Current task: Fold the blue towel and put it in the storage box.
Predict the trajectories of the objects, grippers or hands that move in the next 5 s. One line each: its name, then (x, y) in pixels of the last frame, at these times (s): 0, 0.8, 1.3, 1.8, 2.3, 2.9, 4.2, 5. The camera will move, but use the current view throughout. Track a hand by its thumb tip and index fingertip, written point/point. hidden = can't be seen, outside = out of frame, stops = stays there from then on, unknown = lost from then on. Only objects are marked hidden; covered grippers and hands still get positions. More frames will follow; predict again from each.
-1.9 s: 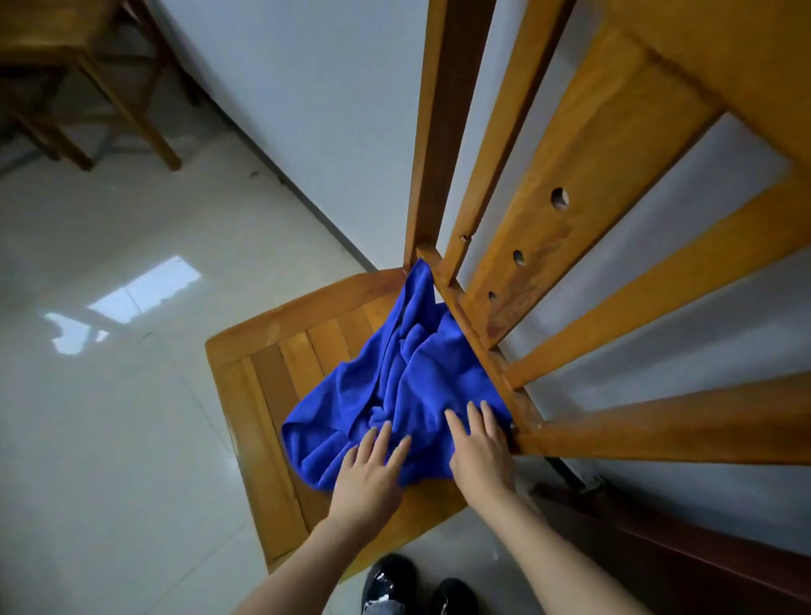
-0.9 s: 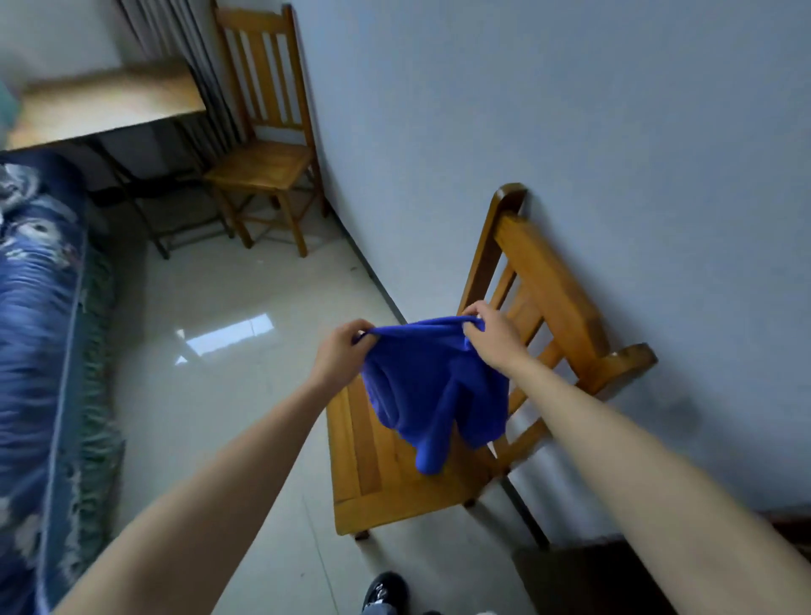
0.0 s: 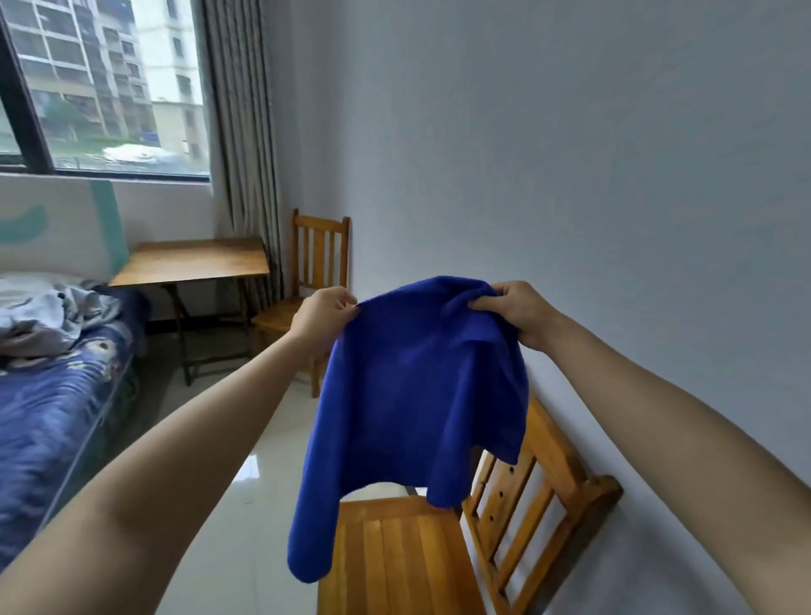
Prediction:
blue towel: (412, 393) (427, 463) (388, 452) (405, 437) (362, 418) (390, 371) (391, 508) outside
left hand: (356, 307)/(356, 305) (413, 327)/(423, 327) (429, 300)/(438, 308) (398, 286)/(409, 291) (322, 283)/(328, 284) (293, 256)/(300, 248) (280, 472)/(290, 464) outside
right hand: (467, 307)/(463, 308) (441, 366)/(436, 376) (424, 336)/(436, 349) (451, 358)/(453, 349) (462, 384)/(457, 388) (472, 252)/(474, 256) (501, 465)/(498, 466) (524, 596)/(518, 611)

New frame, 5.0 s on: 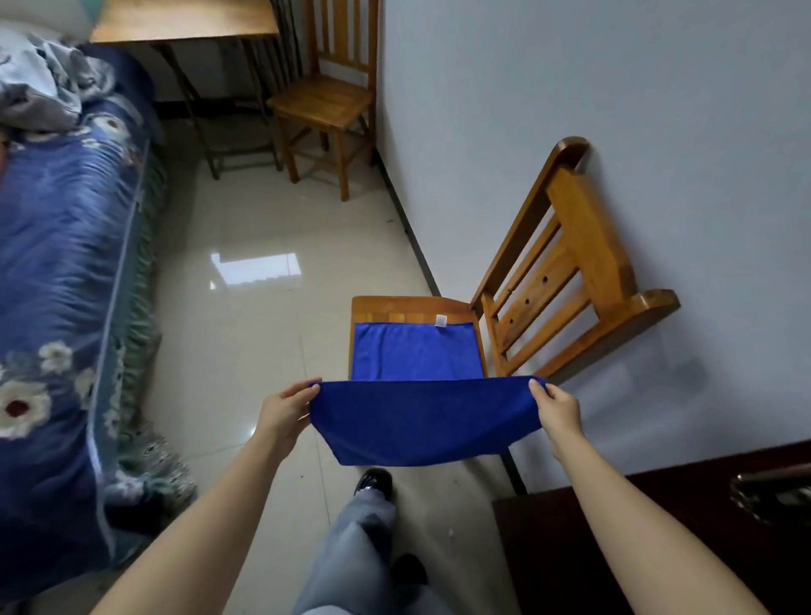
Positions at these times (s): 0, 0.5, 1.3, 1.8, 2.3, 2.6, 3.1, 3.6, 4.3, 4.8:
blue towel: (423, 399) (412, 359) (414, 375) (414, 380) (414, 387) (413, 382) (414, 373) (415, 306) (406, 283) (409, 366)
left hand: (319, 388)/(324, 382) (339, 327)/(341, 325) (354, 322)/(353, 322) (351, 408)/(336, 410) (347, 449)/(346, 446) (344, 439)/(346, 439) (341, 406)/(338, 408) (317, 286)/(312, 288) (324, 303)/(326, 301) (335, 378)/(338, 371)
right hand: (532, 383)/(524, 392) (490, 332)/(485, 342) (472, 323)/(472, 334) (468, 414)/(483, 406) (476, 437)/(486, 435) (472, 444)/(474, 447) (487, 407)/(486, 410) (485, 282)/(486, 288) (496, 309)/(492, 313) (490, 367)/(486, 368)

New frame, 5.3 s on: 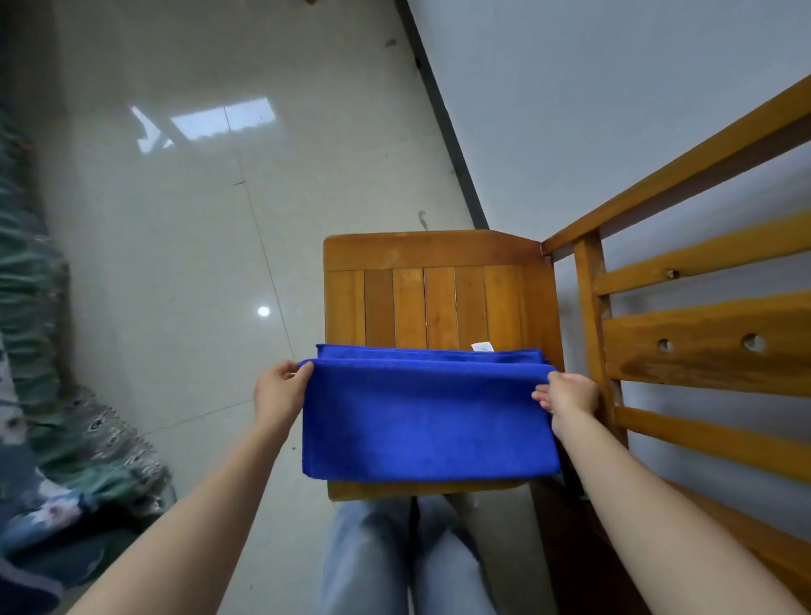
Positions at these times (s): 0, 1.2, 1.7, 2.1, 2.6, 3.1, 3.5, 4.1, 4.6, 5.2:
blue towel: (428, 416) (445, 401) (398, 408) (394, 410) (396, 410) (396, 410) (396, 410) (449, 430) (44, 303) hidden
left hand: (307, 360)/(308, 366) (345, 438)/(330, 411) (353, 411)/(356, 394) (341, 372)/(358, 382) (391, 399)/(378, 359) (382, 447)/(381, 401) (389, 469)/(384, 420) (394, 442)/(421, 413) outside unknown
right hand: (552, 376)/(545, 377) (547, 407)/(562, 400) (388, 431)/(404, 394) (358, 447)/(359, 443) (397, 397)/(416, 358) (419, 451)/(420, 401) (434, 440)/(415, 429) (473, 427)/(458, 416) unknown

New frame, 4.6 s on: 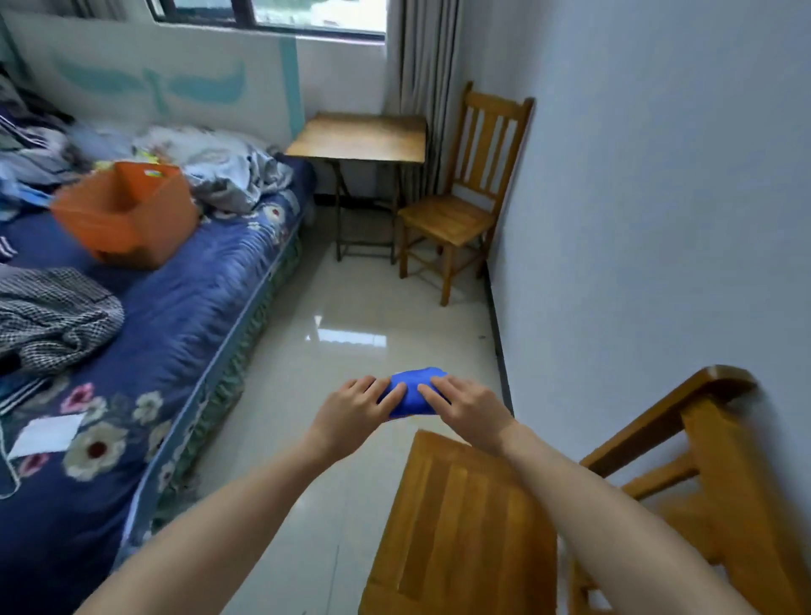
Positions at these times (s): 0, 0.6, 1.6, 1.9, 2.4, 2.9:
blue towel: (414, 392) (153, 266) (172, 175) (155, 161) (155, 130) (133, 123)
left hand: (365, 417)/(394, 384) (126, 269)/(128, 230) (141, 172)/(145, 158) (131, 162)/(129, 145) (135, 128)/(137, 129) (109, 112)/(107, 120)
right hand: (444, 399)/(427, 380) (196, 246)/(165, 230) (193, 153)/(184, 151) (184, 149)/(172, 145) (173, 117)/(167, 121) (145, 112)/(136, 117)

